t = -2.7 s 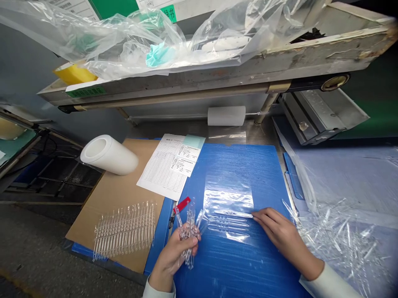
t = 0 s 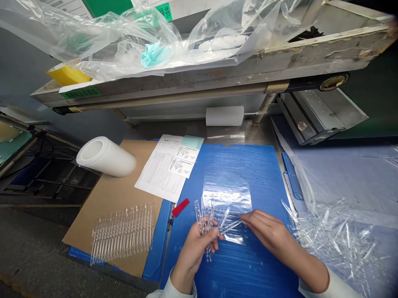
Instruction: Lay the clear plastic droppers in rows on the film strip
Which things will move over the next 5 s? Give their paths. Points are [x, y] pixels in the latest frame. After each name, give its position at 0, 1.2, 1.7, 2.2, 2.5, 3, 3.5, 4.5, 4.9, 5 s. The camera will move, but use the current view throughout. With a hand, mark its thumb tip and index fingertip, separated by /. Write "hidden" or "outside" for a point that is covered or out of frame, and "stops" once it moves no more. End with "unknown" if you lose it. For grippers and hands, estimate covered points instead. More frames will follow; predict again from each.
bunch of clear plastic droppers: [206, 223] [192, 216] [210, 214] [201, 210] [179, 209] [186, 209] [197, 213] [220, 216] [215, 217] [215, 216]
clear plastic dropper: [229, 227] [227, 207] hidden hidden hidden hidden hidden hidden hidden hidden
clear plastic dropper: hidden hidden [230, 218] [225, 225] [221, 201] [223, 203] [225, 204] hidden hidden hidden
left hand: [220, 226]/[216, 224] [209, 219]/[203, 216] [223, 222]/[218, 221] [214, 213]/[211, 213] [191, 201]/[188, 200] [197, 202]/[194, 202] [210, 208]/[209, 210] [230, 226]/[229, 227] [227, 225]/[226, 221] [227, 225]/[226, 220]
right hand: [248, 224]/[237, 219] [247, 210]/[241, 208] [254, 210]/[248, 216] [247, 223]/[241, 225] [252, 208]/[247, 206] [247, 206]/[242, 202] [243, 217]/[237, 216] [247, 202]/[246, 204] [248, 195]/[246, 197] [252, 192]/[249, 194]

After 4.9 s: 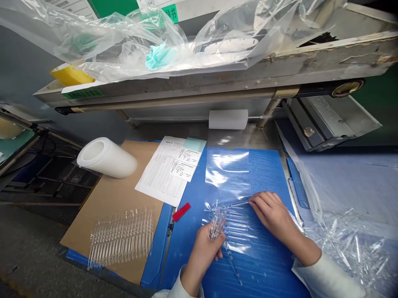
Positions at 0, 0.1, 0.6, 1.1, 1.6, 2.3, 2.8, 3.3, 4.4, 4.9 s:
bunch of clear plastic droppers: [217, 223] [217, 223] [207, 237] [207, 237] [193, 226] [193, 216] [200, 213] [220, 211] [202, 194] [196, 194]
clear plastic dropper: hidden hidden hidden hidden hidden hidden hidden [231, 217] [230, 205] [225, 203]
left hand: [229, 232]/[228, 228] [229, 232]/[228, 227] [221, 241]/[220, 239] [221, 240]/[218, 244] [208, 223]/[205, 228] [206, 212]/[201, 206] [212, 215]/[211, 210] [233, 219]/[231, 220] [214, 194]/[214, 199] [208, 197]/[207, 195]
right hand: [252, 202]/[249, 204] [256, 199]/[253, 200] [252, 215]/[250, 216] [249, 215]/[247, 216] [247, 221]/[239, 216] [252, 213]/[248, 212] [248, 212]/[243, 209] [237, 204]/[237, 210] [251, 209]/[243, 205] [247, 207]/[242, 206]

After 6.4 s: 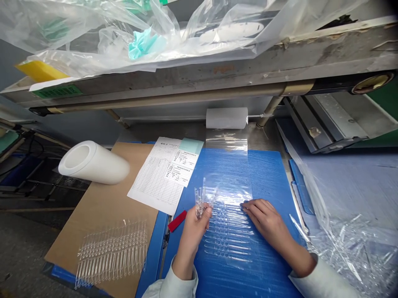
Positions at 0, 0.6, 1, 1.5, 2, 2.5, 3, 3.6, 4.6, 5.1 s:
bunch of clear plastic droppers: [200, 204] [209, 208] [185, 197] [196, 200] [211, 203] [205, 210] [194, 208] [190, 207] [204, 213] [195, 214]
clear plastic dropper: hidden [231, 214] [226, 201] [226, 202] hidden hidden hidden hidden hidden hidden
clear plastic dropper: hidden hidden hidden hidden hidden [221, 211] [224, 212] [224, 198] hidden hidden
left hand: [212, 206]/[212, 209] [222, 211]/[220, 216] [197, 196]/[199, 198] [206, 202]/[208, 203] [223, 208]/[223, 211] [220, 208]/[221, 207] [207, 203]/[202, 199] [198, 209]/[201, 205] [223, 210]/[224, 208] [200, 202]/[204, 207]
right hand: [245, 210]/[241, 207] [246, 212]/[240, 205] [249, 208]/[243, 207] [246, 204]/[240, 204] [235, 213]/[230, 207] [237, 222]/[230, 220] [243, 220]/[235, 215] [245, 200]/[242, 200] [234, 218]/[227, 215] [242, 198]/[239, 197]

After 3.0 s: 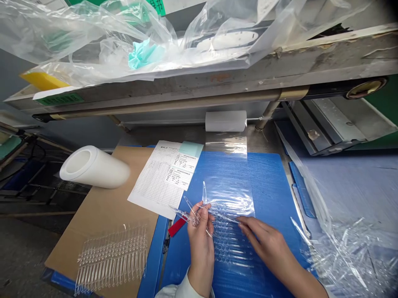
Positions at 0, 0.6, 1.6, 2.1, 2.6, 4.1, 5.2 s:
bunch of clear plastic droppers: [194, 212] [190, 212] [204, 217] [195, 219] [207, 210] [178, 214] [194, 213]
clear plastic dropper: [224, 216] [224, 202] hidden hidden hidden hidden hidden
left hand: [207, 207]/[202, 203] [198, 213]/[201, 210] [223, 214]/[224, 212] [199, 206]/[204, 211] [211, 206]/[219, 213] [189, 208]/[193, 205] [215, 210]/[212, 212]
right hand: [243, 225]/[236, 219] [245, 204]/[242, 204] [234, 222]/[227, 220] [242, 202]/[239, 200] [236, 221]/[235, 219] [243, 200]/[240, 199] [237, 224]/[230, 217]

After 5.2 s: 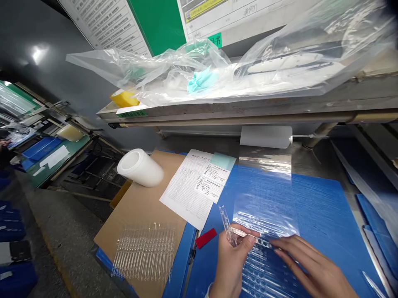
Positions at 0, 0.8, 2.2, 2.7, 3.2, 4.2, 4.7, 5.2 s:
bunch of clear plastic droppers: [228, 229] [212, 223] [251, 244] [222, 214] [229, 221] [242, 230] [249, 236] [245, 234]
clear plastic dropper: [250, 237] [266, 221] hidden hidden hidden hidden hidden hidden
clear plastic dropper: hidden hidden [271, 263] [264, 219] hidden hidden hidden hidden
clear plastic dropper: hidden hidden hidden hidden hidden hidden [264, 255] [260, 243]
left hand: [255, 232]/[249, 233] [223, 216]/[228, 222] [269, 259]/[275, 267] [229, 218]/[232, 221] [238, 223]/[238, 226] [251, 228]/[255, 233] [260, 233]/[258, 237] [257, 231]/[254, 235]
right hand: [283, 256]/[271, 244] [297, 235]/[292, 230] unknown

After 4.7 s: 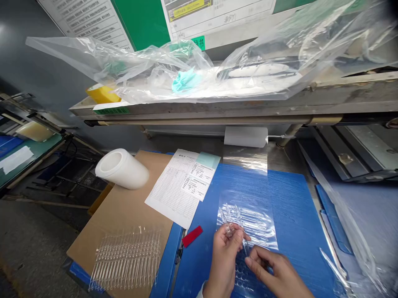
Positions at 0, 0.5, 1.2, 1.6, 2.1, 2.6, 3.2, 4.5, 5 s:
bunch of clear plastic droppers: [231, 229] [228, 229] [209, 217] [214, 218] [212, 217] [217, 218] [215, 217] [219, 220] [221, 219]
clear plastic dropper: [244, 246] [241, 235] [245, 212] [244, 206] [244, 206] hidden hidden hidden hidden
clear plastic dropper: hidden hidden hidden hidden hidden [234, 220] [235, 211] hidden hidden
left hand: [241, 226]/[240, 230] [239, 224]/[236, 228] [220, 215]/[224, 218] [220, 214]/[224, 220] [219, 214]/[223, 220] [227, 212]/[230, 218] [226, 214]/[226, 214] [237, 220]/[233, 221] [237, 220]/[235, 218]
right hand: [244, 256]/[255, 274] [257, 243]/[251, 245] [269, 222]/[263, 219] [264, 212]/[261, 212] [263, 212]/[259, 212] [251, 229]/[247, 222] [256, 220]/[253, 219] [248, 232]/[247, 243] [255, 227]/[252, 232]

